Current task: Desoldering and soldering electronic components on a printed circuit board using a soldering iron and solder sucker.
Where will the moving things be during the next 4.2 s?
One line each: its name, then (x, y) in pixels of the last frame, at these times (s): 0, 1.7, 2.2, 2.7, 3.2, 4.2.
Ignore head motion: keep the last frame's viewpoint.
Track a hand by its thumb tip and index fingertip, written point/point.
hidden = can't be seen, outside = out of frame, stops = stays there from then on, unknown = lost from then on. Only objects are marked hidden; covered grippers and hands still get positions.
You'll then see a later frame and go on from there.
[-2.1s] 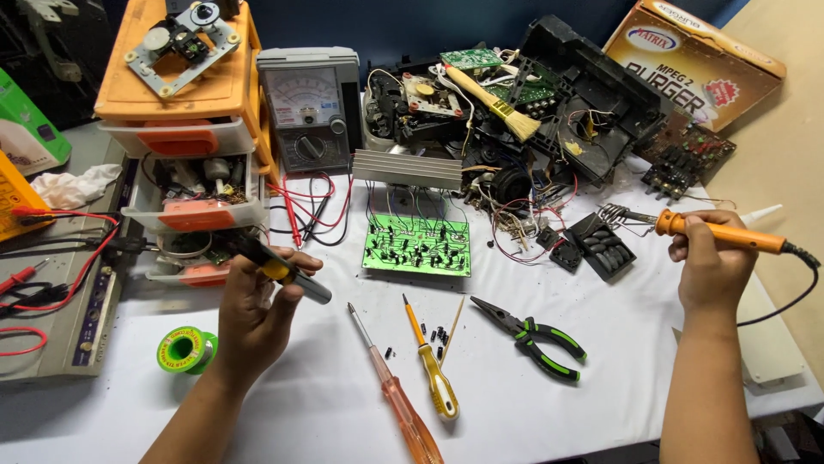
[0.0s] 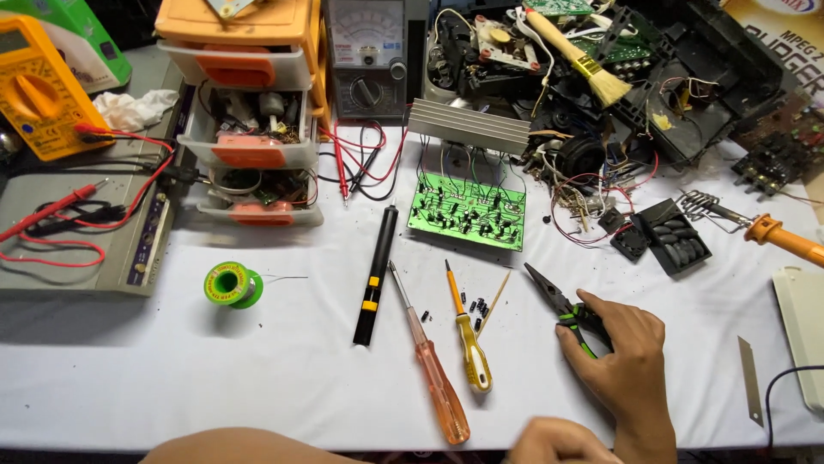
black and yellow solder sucker: (376, 275) (376, 275) (376, 275) (376, 275) (371, 273) (316, 153)
orange soldering iron: (783, 237) (783, 237) (783, 237) (783, 237) (784, 239) outside
right hand: (564, 330)/(579, 296) (565, 333)/(591, 296) (558, 335)/(583, 299) (672, 315)/(707, 291) outside outside

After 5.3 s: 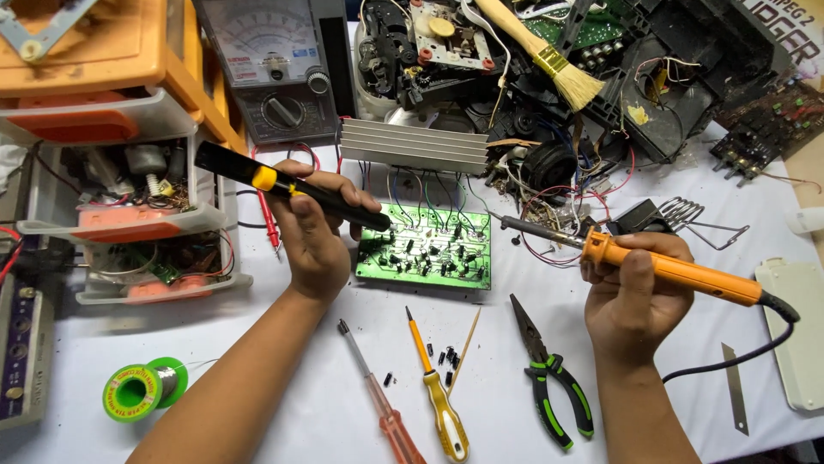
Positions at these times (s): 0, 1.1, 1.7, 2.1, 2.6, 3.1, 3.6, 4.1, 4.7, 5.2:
black and yellow solder sucker: (294, 188) (332, 204) (451, 181) (457, 184) (460, 186) (460, 186) (463, 187) (457, 184) (315, 122) (328, 148)
orange soldering iron: (631, 259) (652, 281) (628, 290) (625, 288) (617, 290) (614, 289) (615, 289) (622, 289) (656, 289) (656, 295)
left hand: (296, 199)/(307, 173) (349, 228)/(357, 190) (472, 202)/(464, 172) (479, 209)/(474, 174) (480, 211)/(477, 178) (482, 210)/(478, 179) (484, 212)/(480, 181) (477, 207)/(476, 183) (241, 136)/(329, 122) (185, 140)/(320, 165)
right hand: (641, 253)/(630, 247) (633, 258)/(628, 266) (612, 272)/(610, 280) (610, 271)/(607, 278) (600, 273)/(598, 280) (601, 272)/(599, 280) (601, 272)/(599, 278) (608, 272)/(607, 278) (644, 268)/(639, 281) (645, 270)/(638, 280)

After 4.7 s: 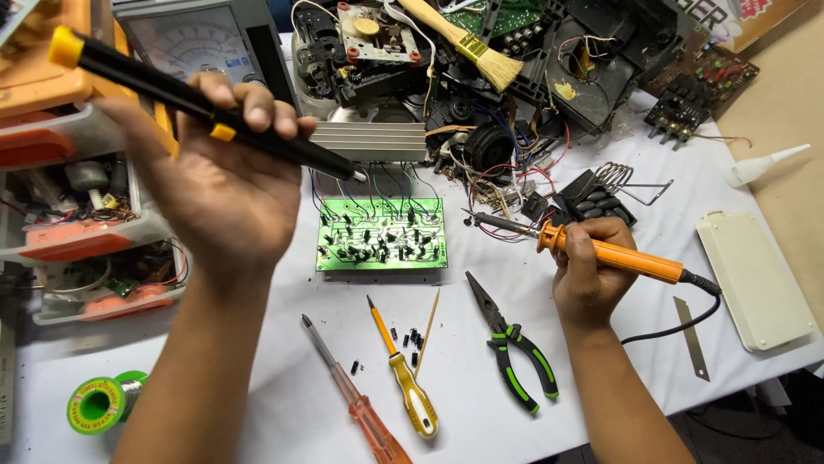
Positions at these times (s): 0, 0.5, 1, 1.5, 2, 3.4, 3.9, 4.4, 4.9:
black and yellow solder sucker: (212, 111) (226, 132) (196, 57) (138, 22) (261, 294) (289, 341) stops
orange soldering iron: (582, 245) (585, 252) (585, 253) (584, 255) (591, 260) (752, 176) (678, 227) (821, 195) (741, 200)
left hand: (129, 123)/(229, 111) (66, 126)/(222, 150) (129, 31)/(203, 56) (99, 1)/outside (277, 307)/(281, 277) (132, 358)/(140, 323) (162, 399)/(146, 359) (161, 391)/(144, 344) (161, 394)/(145, 345)
right hand: (577, 230)/(576, 242) (578, 231)/(575, 242) (575, 233)/(572, 243) (574, 234)/(573, 243) (582, 236)/(582, 243) (783, 193)/(775, 179) (702, 196)/(694, 209) outside (744, 165)/(746, 188)

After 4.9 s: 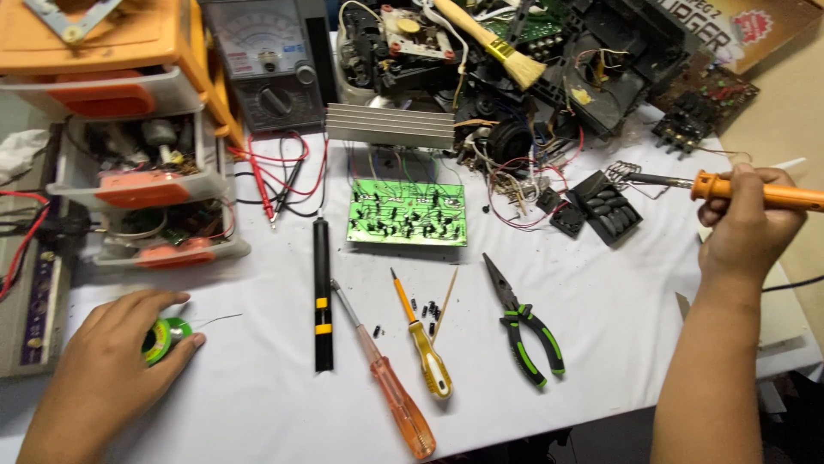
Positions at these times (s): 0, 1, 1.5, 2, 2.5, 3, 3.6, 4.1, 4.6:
orange soldering iron: (739, 191) (720, 202) (712, 205) stops
wooden paintbrush with red tip: (489, 40) (489, 40) (489, 40) (489, 40) (474, 26) (545, 144) (495, 187) (506, 181) (491, 188)
left hand: (195, 342)/(184, 296) (199, 345)/(182, 295) (204, 346)/(183, 297) (290, 259)/(338, 234) (359, 220)/(371, 197) (349, 205)/(350, 177) (352, 208)/(358, 187) (360, 217)/(363, 195) (361, 222)/(364, 197)
right hand: (743, 166)/(744, 187) (715, 179)/(716, 190) (647, 266)/(650, 253) (517, 127)/(523, 133) (497, 73)/(506, 59) (501, 169)/(499, 149) (459, 204)/(467, 197) (467, 196)/(474, 192) (462, 201)/(471, 198)

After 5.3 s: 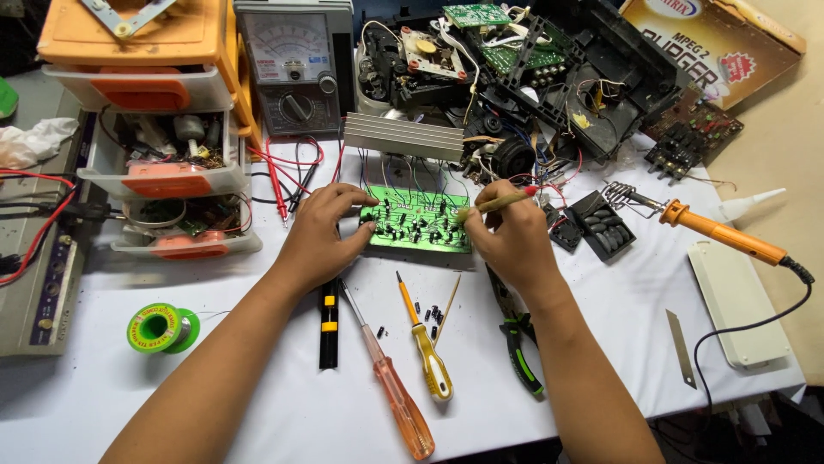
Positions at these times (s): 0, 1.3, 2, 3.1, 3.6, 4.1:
wooden paintbrush with red tip: (497, 202) (518, 202) (529, 210) (474, 211) (457, 205) (447, 191)
right hand: (466, 212)/(472, 211) (480, 216)/(483, 215) (484, 226)/(487, 217) (441, 227)/(450, 211) (435, 228)/(447, 200) (425, 213)/(432, 200)

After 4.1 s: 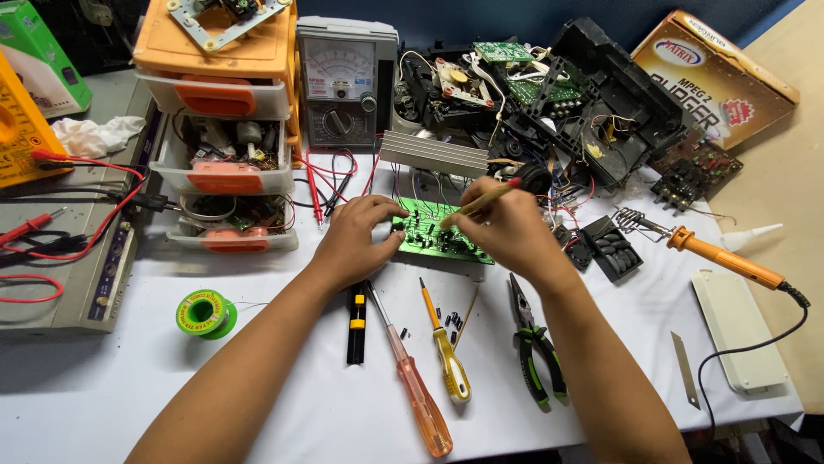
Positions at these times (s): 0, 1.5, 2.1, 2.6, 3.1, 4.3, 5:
wooden paintbrush with red tip: (479, 204) (459, 187) (448, 181) (423, 184) (416, 187) (429, 207) (436, 205)
left hand: (401, 238)/(405, 217) (399, 237)/(398, 188) (400, 238)/(400, 189) (399, 239)/(397, 185) (399, 239)/(396, 185) (409, 258)/(403, 185) (406, 257)/(411, 215)
right hand: (455, 223)/(462, 211) (444, 206)/(448, 202) (427, 208)/(433, 204) (405, 203)/(412, 190) (404, 209)/(407, 194) (411, 225)/(421, 215) (420, 222)/(430, 208)

